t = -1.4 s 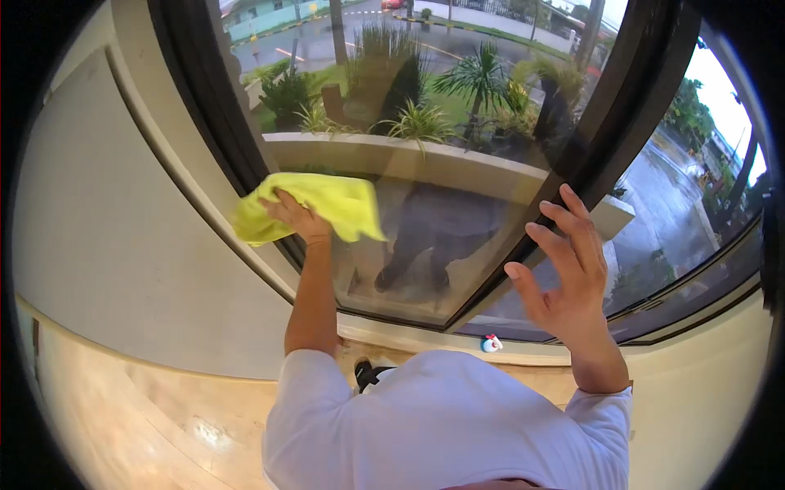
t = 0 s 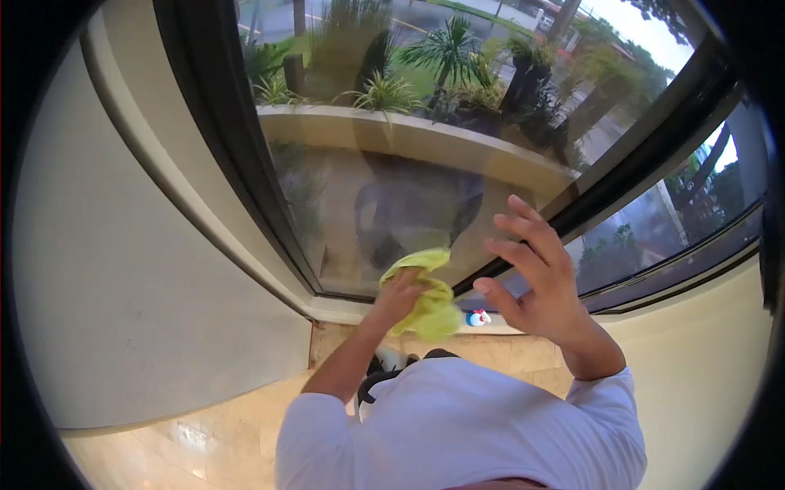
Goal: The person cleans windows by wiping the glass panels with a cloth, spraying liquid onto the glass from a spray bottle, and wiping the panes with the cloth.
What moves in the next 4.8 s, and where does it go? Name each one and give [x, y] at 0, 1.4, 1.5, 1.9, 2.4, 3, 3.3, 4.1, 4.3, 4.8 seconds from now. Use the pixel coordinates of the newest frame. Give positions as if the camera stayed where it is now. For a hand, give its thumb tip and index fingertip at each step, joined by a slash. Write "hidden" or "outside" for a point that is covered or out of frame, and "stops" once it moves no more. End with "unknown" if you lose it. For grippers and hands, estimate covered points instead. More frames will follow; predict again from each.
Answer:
yellow cleaning cloth: [421, 294] [533, 203] [503, 254] [517, 239] [415, 241] [316, 243] [368, 264] [475, 272] [448, 281] [363, 254]
left hand: [416, 286]/[424, 273] [528, 241]/[543, 228] [507, 267]/[520, 260] [522, 259]/[536, 253] [422, 238]/[409, 237] [345, 234]/[322, 229] [380, 255]/[366, 250] [482, 283]/[487, 271] [454, 290]/[462, 282] [377, 255]/[366, 251]
right hand: [482, 273]/[496, 242] [547, 245]/[561, 230] [523, 260]/[539, 243] [501, 331]/[511, 327] [450, 314]/[458, 306] [414, 316]/[415, 305] [426, 339]/[426, 328] [471, 331]/[487, 316] [463, 329]/[476, 313] [435, 329]/[441, 313]

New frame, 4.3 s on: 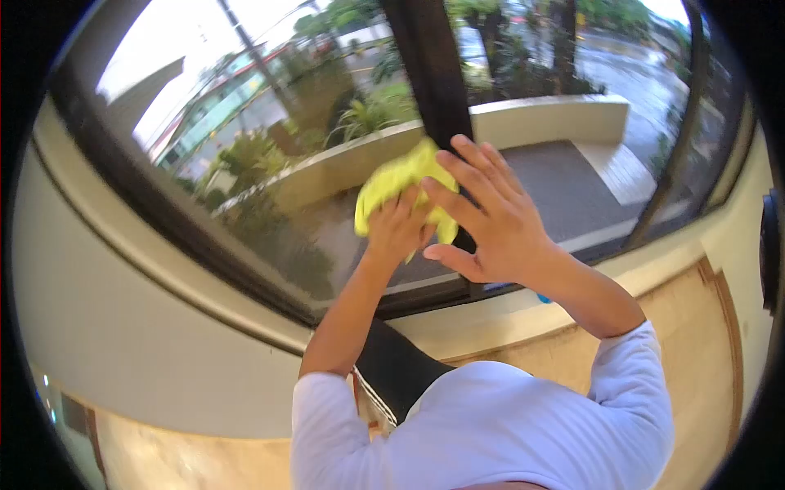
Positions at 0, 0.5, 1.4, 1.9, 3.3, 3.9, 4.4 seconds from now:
yellow cleaning cloth: [405, 194] [281, 223] [194, 218] [194, 255] hidden [201, 244] [203, 245]
left hand: [434, 211]/[435, 184] [305, 218]/[280, 216] [211, 197]/[178, 206] [200, 213]/[174, 218] unknown
right hand: [430, 251]/[428, 180] [351, 274]/[328, 216] [276, 331]/[255, 287] [251, 318]/[238, 291] [257, 312]/[242, 286] unknown

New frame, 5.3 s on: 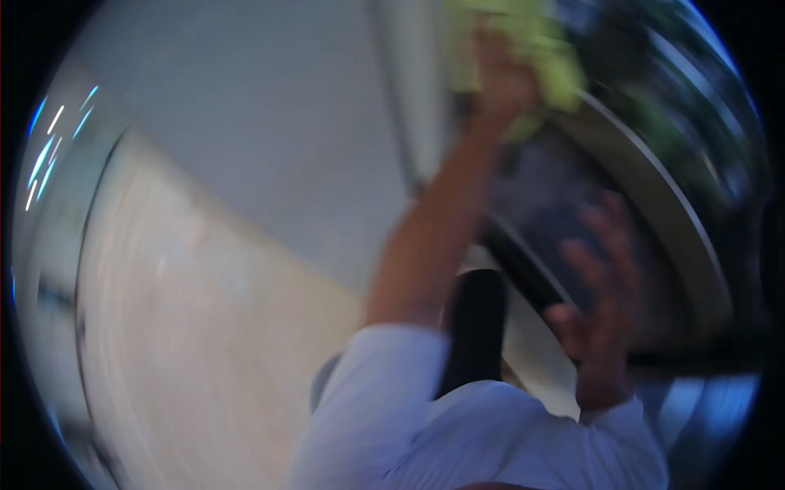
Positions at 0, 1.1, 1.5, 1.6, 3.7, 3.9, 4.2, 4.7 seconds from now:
yellow cleaning cloth: [515, 55] [599, 260] [506, 225] [527, 185] [540, 280] [487, 231] [510, 257] [513, 194]
left hand: [539, 76]/[498, 32] [603, 269]/[613, 231] [527, 219]/[511, 203] [554, 211]/[532, 180] [552, 278]/[547, 275] [504, 220]/[507, 219] [526, 248]/[524, 245] [538, 187]/[530, 186]
right hand: [553, 311]/[574, 236] [617, 389]/[645, 365] [539, 305]/[559, 268] [544, 295]/[565, 256] [630, 448]/[659, 428] [620, 447]/[648, 427] [612, 420]/[638, 398] [645, 413]/[677, 390]

